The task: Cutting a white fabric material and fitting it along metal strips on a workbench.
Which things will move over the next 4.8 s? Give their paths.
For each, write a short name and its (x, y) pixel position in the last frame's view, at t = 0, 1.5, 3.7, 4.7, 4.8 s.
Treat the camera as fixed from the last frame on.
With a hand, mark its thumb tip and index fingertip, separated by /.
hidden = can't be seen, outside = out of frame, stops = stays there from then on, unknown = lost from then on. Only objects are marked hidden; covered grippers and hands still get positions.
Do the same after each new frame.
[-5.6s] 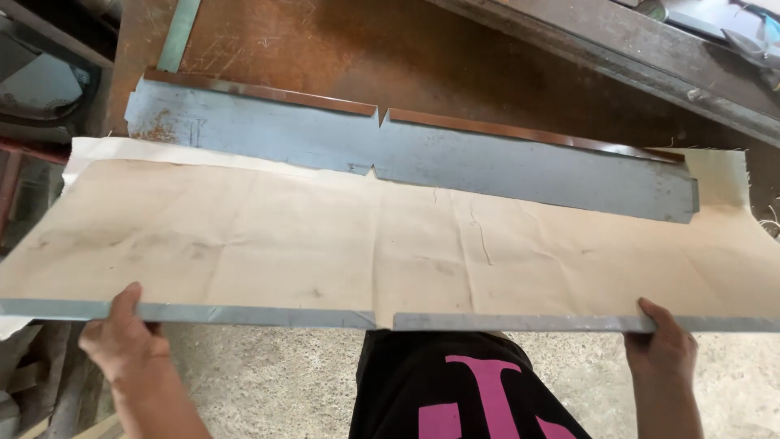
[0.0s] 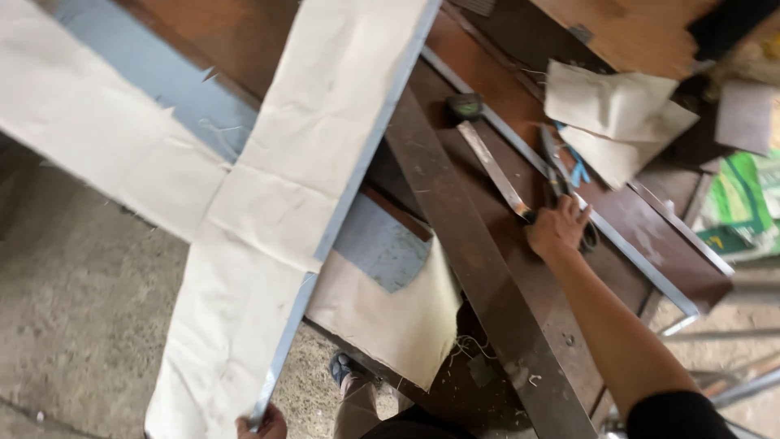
white fabric strip with metal edging: (266, 222) (264, 335) (389, 204) (406, 203) (366, 214)
left hand: (240, 415)/(257, 407) outside/(207, 438) (421, 88)/(395, 82) unknown
right hand: (530, 229)/(545, 219) (336, 414)/(346, 395) (527, 385)/(538, 364) (465, 326)/(484, 315) (472, 326)/(487, 316)

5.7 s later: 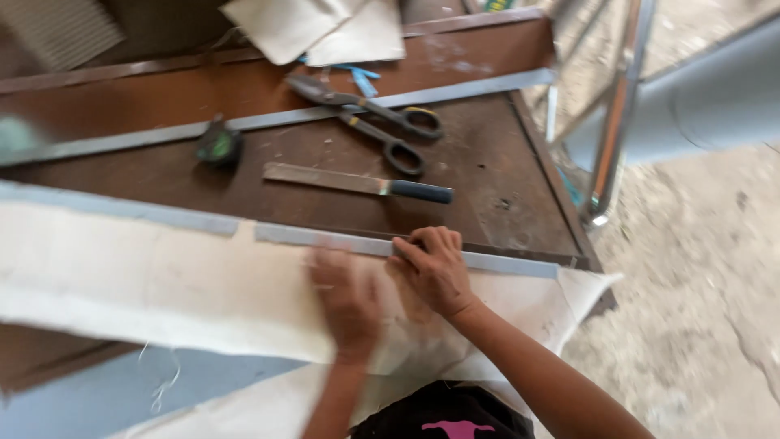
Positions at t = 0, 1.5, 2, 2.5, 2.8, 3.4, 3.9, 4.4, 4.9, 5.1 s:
white fabric strip with metal edging: (232, 283) (285, 296) (292, 287) (274, 257) stops
flat metal bar tool with dark handle: (360, 184) (360, 184) (360, 184) (368, 162) (477, 168) (672, 239) (715, 218) (643, 245) (607, 224) (610, 228)
left hand: (371, 273)/(345, 246) (529, 288)/(486, 238) (531, 284)/(485, 235) (520, 280)/(475, 230) (524, 275)/(480, 228) (539, 267)/(488, 218) (542, 269)/(493, 221) (537, 269)/(485, 218) (404, 222)/(361, 227) (423, 202)/(389, 243)
right hand: (389, 258)/(395, 242) (576, 282)/(576, 228) (571, 272)/(576, 240) (413, 175)/(416, 150) (523, 183)/(533, 171) (707, 254)/(712, 256) (726, 238)/(731, 240) (683, 259)/(703, 258) (657, 240)/(681, 238) (673, 244)/(695, 242)

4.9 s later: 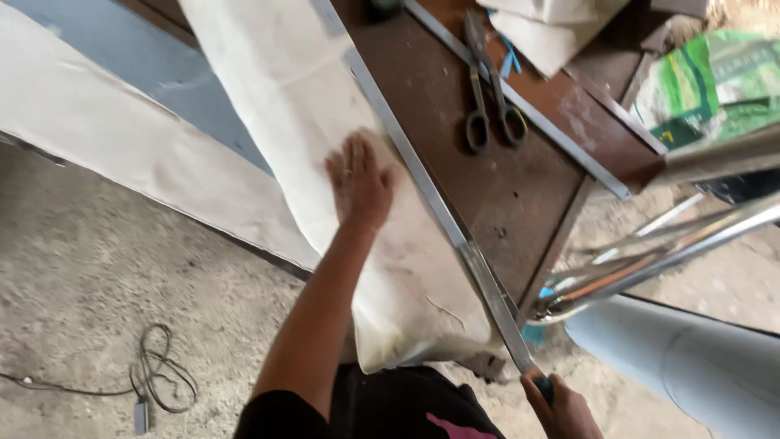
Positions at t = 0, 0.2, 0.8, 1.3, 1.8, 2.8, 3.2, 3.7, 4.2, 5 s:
flat metal bar tool with dark handle: (506, 323) (504, 328) (489, 281) (476, 265) (498, 156) (391, 125) (392, 92) (399, 128) (407, 162) hidden
left hand: (389, 168)/(362, 139) (413, 159)/(365, 163) (413, 158)/(363, 133) (408, 156)/(358, 127) (407, 208)/(361, 133) (405, 204)/(367, 136) (405, 202)/(368, 134) (406, 207)/(372, 140) (400, 210)/(393, 175) (332, 26)/(327, 7)
right hand: (526, 385)/(542, 404) (532, 399)/(548, 415) (515, 348)/(527, 363) (505, 333)/(521, 346) (509, 277)/(517, 283) (424, 178)/(444, 195) (420, 150)/(445, 169) (428, 189)/(453, 205) (434, 225)/(465, 229) unknown

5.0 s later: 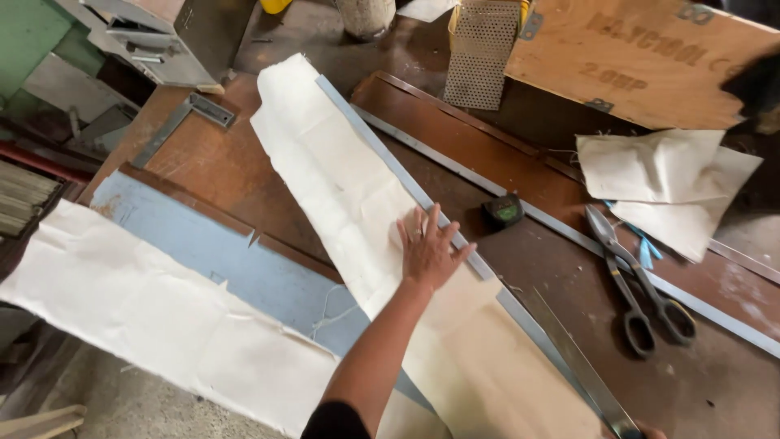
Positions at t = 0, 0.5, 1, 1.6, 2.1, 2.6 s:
flat metal bar tool with dark handle: hidden hidden (578, 407) (688, 306) (510, 331) (516, 340)
left hand: (468, 246)/(455, 224) (446, 244)/(414, 217) (425, 219)/(387, 201) (423, 215)/(390, 197) (426, 216)/(393, 198) (389, 175)/(344, 171)

